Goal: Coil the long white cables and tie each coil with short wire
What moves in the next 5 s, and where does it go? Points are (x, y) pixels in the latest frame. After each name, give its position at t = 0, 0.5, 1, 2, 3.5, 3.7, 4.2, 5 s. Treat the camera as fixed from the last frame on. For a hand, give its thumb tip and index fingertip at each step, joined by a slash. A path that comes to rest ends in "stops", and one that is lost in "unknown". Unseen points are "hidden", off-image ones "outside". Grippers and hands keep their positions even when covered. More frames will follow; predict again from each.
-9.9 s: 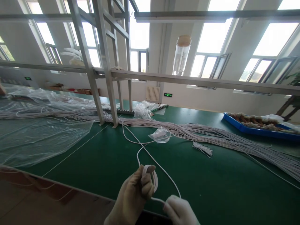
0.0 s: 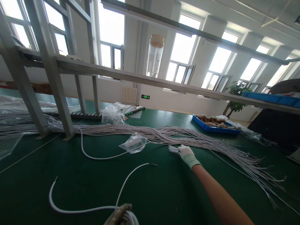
short white tie wire: hidden hidden (177, 166) (150, 199) outside outside (143, 222) (137, 223)
right hand: (179, 153)/(179, 153) (180, 152)/(180, 153) (175, 163)/(172, 156) (152, 222)/(141, 216) outside/(135, 216) outside/(130, 218) outside/(132, 219) outside/(133, 221)

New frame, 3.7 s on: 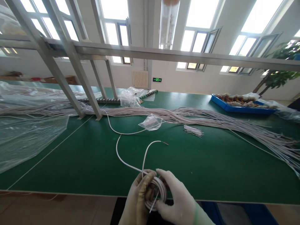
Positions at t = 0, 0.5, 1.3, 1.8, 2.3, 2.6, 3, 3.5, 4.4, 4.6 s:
long white cable: (155, 193) (156, 193) (156, 194) (155, 196) (154, 199) (155, 201) (158, 202) (156, 193) (160, 204) (161, 193)
short white tie wire: (155, 201) (164, 175) (160, 175) (161, 177) (161, 183) (160, 187) (164, 187) (165, 180) (166, 193) hidden
left hand: (150, 174)/(154, 172) (154, 179)/(154, 173) (155, 174)/(156, 176) (159, 182)/(153, 179) (155, 183)/(152, 182) (156, 186)/(155, 184) (163, 185)/(162, 184) (164, 179)/(158, 179) (164, 191)/(164, 187) (172, 191)/(167, 189)
right hand: (159, 204)/(154, 173) (161, 186)/(156, 172) (159, 180)/(157, 174) (163, 169)/(157, 167) (162, 186)/(160, 186) (163, 186)/(160, 185) (169, 192)/(173, 195) (166, 173)/(168, 182) (169, 195)/(175, 201) (166, 188)/(172, 192)

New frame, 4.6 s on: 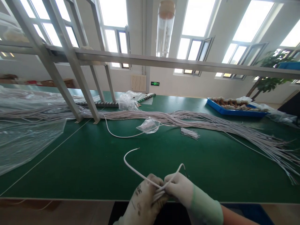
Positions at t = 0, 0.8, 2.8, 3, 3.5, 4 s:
long white cable: (158, 195) (157, 197) (152, 185) (157, 179) (151, 188) (149, 190)
right hand: (164, 191)/(169, 194) (164, 182)/(167, 191) (160, 191)/(153, 187) (158, 185)/(154, 178) (156, 184)/(159, 171) (153, 189)/(150, 187)

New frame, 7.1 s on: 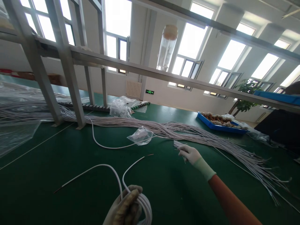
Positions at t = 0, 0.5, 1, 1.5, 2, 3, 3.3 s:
short white tie wire: (183, 157) (153, 209) (139, 218) (143, 219) (152, 198) (149, 197) (146, 200)
right hand: (181, 152)/(178, 151) (158, 206)/(155, 210) (157, 218)/(146, 195) outside/(146, 185) (148, 220)/(144, 196) (152, 206)/(144, 203) (148, 200)/(141, 202)

